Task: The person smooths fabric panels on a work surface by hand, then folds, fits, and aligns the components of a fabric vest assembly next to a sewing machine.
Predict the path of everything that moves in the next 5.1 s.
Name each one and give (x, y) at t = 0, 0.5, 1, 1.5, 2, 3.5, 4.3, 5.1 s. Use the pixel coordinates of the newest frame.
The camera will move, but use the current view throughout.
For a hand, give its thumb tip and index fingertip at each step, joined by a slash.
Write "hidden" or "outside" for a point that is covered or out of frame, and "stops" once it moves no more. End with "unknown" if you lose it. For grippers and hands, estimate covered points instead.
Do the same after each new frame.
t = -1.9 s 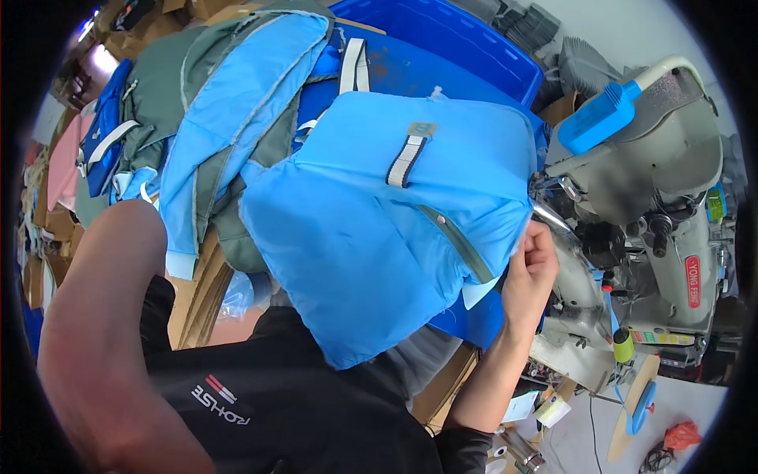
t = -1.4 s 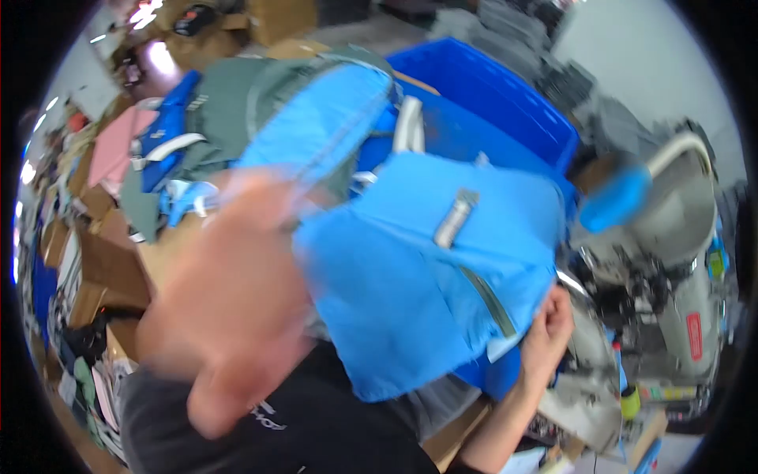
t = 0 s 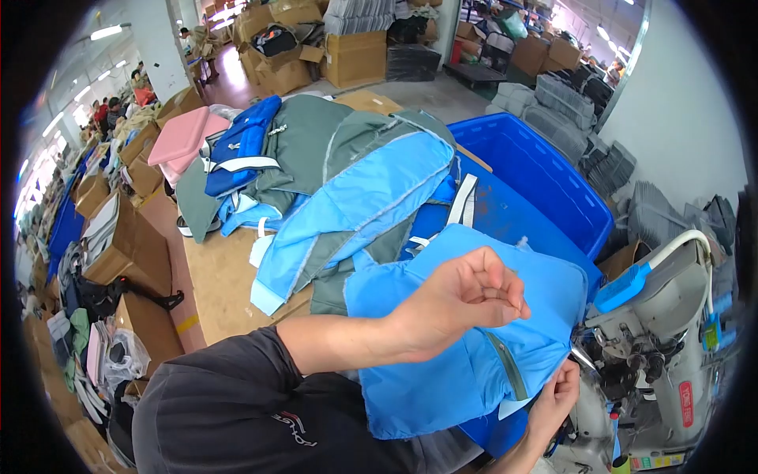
light blue fabric assembly with dark blue mesh pockets: (474, 332) (467, 320) (510, 321) (509, 292) (513, 297) (509, 290) (527, 304) (512, 292)
left hand: (509, 319)/(496, 287) (491, 405)/(521, 354) (448, 344)/(480, 332) (487, 381)/(499, 383) (518, 369)/(540, 366) (540, 369)/(560, 359) (555, 348)/(552, 346) (535, 367)/(558, 356)
right hand: (555, 364)/(550, 366) (553, 367)/(551, 368) (529, 373)/(545, 367) (536, 376)/(535, 379) (542, 386)/(546, 387) (549, 369)/(548, 369) (545, 372)/(549, 361) (550, 364)/(552, 361)

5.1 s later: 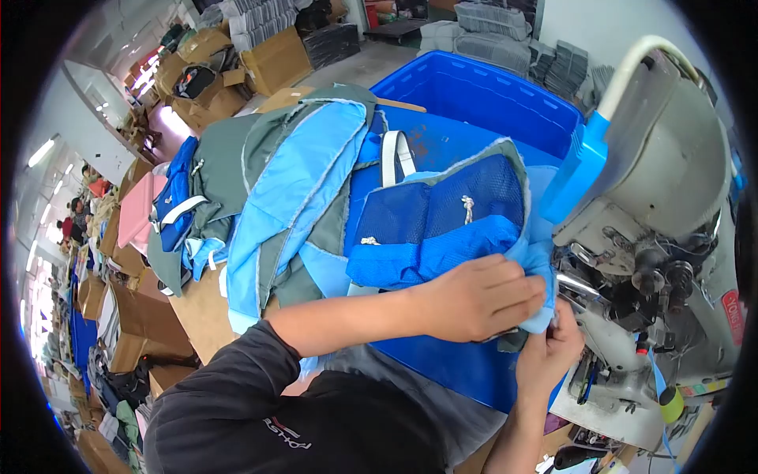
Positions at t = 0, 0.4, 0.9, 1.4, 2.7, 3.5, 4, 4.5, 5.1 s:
light blue fabric assembly with dark blue mesh pockets: (450, 231) (453, 221) (465, 217) (465, 222) (453, 219) stops
left hand: (511, 315)/(537, 294) (515, 300)/(538, 282) (516, 284)/(544, 270) (507, 299)/(538, 278) (513, 290)/(540, 275) (521, 295)/(538, 279) (513, 288)/(538, 275) (506, 298)/(521, 279) (509, 295)/(523, 275)

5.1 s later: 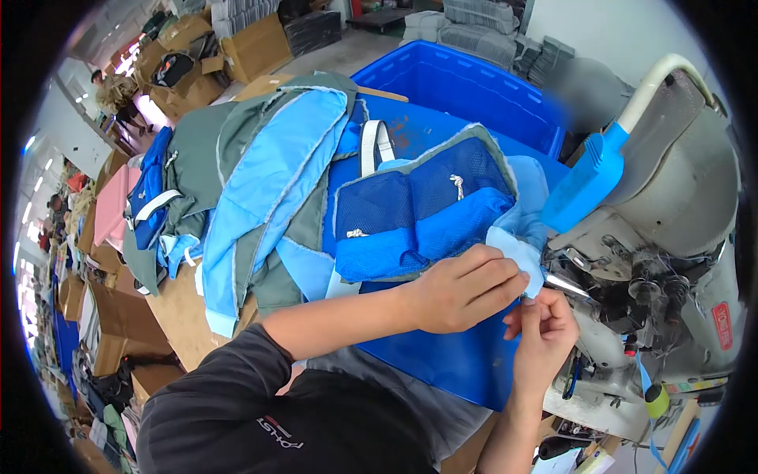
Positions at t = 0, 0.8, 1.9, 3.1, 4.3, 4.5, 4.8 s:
left hand: (498, 296)/(514, 278) (504, 291)/(517, 287) (503, 301)/(527, 281) (503, 291)/(525, 276) (512, 279)/(515, 264) (509, 280)/(523, 262) (510, 279)/(523, 262)
right hand: (528, 292)/(523, 294) (526, 294)/(522, 297) (545, 290)/(529, 292) (541, 284)/(526, 297) unknown

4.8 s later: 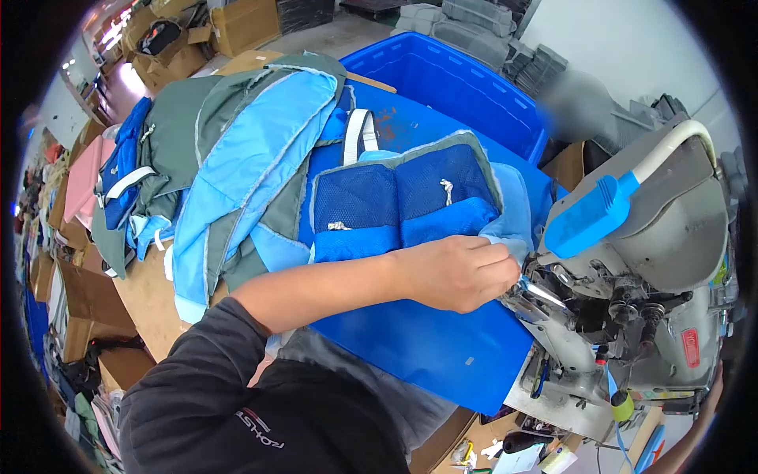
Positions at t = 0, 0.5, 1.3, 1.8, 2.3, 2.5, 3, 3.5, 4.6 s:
light blue fabric assembly with dark blue mesh pockets: (423, 207) (421, 209) (423, 212) (434, 214) (433, 240) (426, 252) (435, 238) (423, 234) (409, 224)
left hand: (493, 286)/(507, 271) (494, 283)/(509, 269) (493, 281)/(512, 270) (484, 263)/(528, 264) (496, 273)/(524, 269) (501, 274)/(521, 266) (486, 288)/(509, 284) (483, 300)/(515, 286) (494, 299)/(516, 288)
right hand: (721, 365)/(715, 368) (722, 363)/(719, 363) (686, 403)/(691, 395) (507, 340)/(534, 326) (508, 291)/(497, 300) (512, 296)/(501, 303) (506, 297)/(500, 304) (506, 302)/(502, 302) (510, 297)/(506, 299)

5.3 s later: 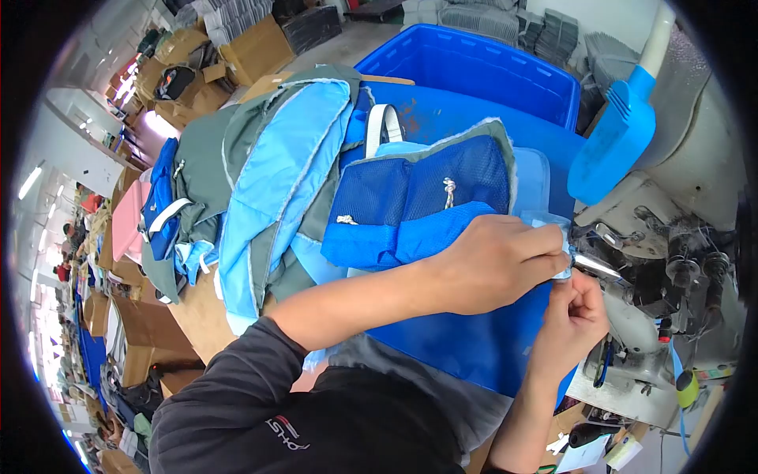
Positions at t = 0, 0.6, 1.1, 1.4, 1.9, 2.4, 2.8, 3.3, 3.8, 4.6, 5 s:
light blue fabric assembly with dark blue mesh pockets: (436, 204) (442, 209) (442, 206) (438, 203) (432, 207) (433, 203) (432, 198) (429, 197) (424, 206) (440, 200) (451, 254)
left hand: (542, 269)/(556, 263) (540, 266)/(562, 261) (544, 273)/(553, 269) (538, 287)/(556, 268) (530, 287)/(542, 270) (537, 282)/(543, 264) (542, 270)/(547, 255) (541, 263)/(549, 246) (542, 263)/(545, 252) (512, 249)/(561, 232) (531, 261)/(550, 241)
right hand: (556, 274)/(556, 275) (559, 273)/(557, 273) (574, 277)/(564, 269) (569, 266)/(556, 274) (568, 265)/(557, 278) (575, 267)/(560, 273) (584, 313)/(577, 308) unknown

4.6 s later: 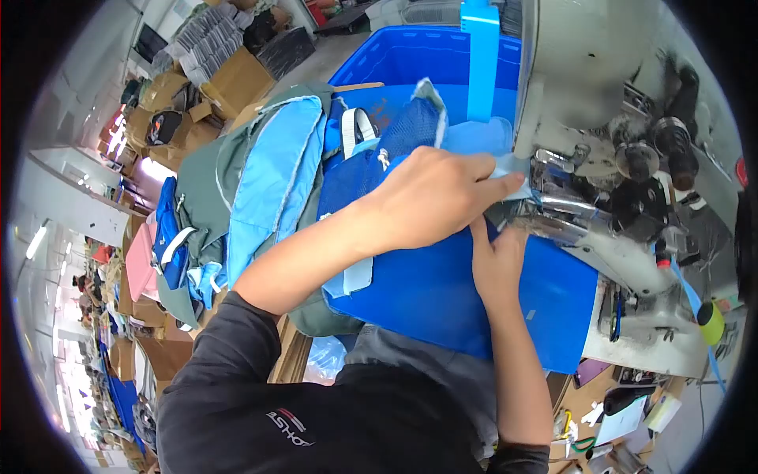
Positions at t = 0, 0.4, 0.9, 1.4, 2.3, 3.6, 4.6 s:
light blue fabric assembly with dark blue mesh pockets: (403, 178) (412, 218) (401, 212) (402, 217) (397, 210) (392, 243) (405, 229)
left hand: (475, 206)/(518, 177) (491, 210)/(508, 188) (496, 232)/(516, 198) (506, 249)/(518, 221) (497, 245)/(512, 212) (501, 253)/(508, 229) (519, 233)/(518, 221)
right hand: (475, 218)/(489, 213) (482, 270)/(486, 290) (514, 228)/(520, 228) (514, 244)/(516, 233) (512, 256)/(522, 247) (511, 259)/(524, 229) (520, 242)/(522, 226)

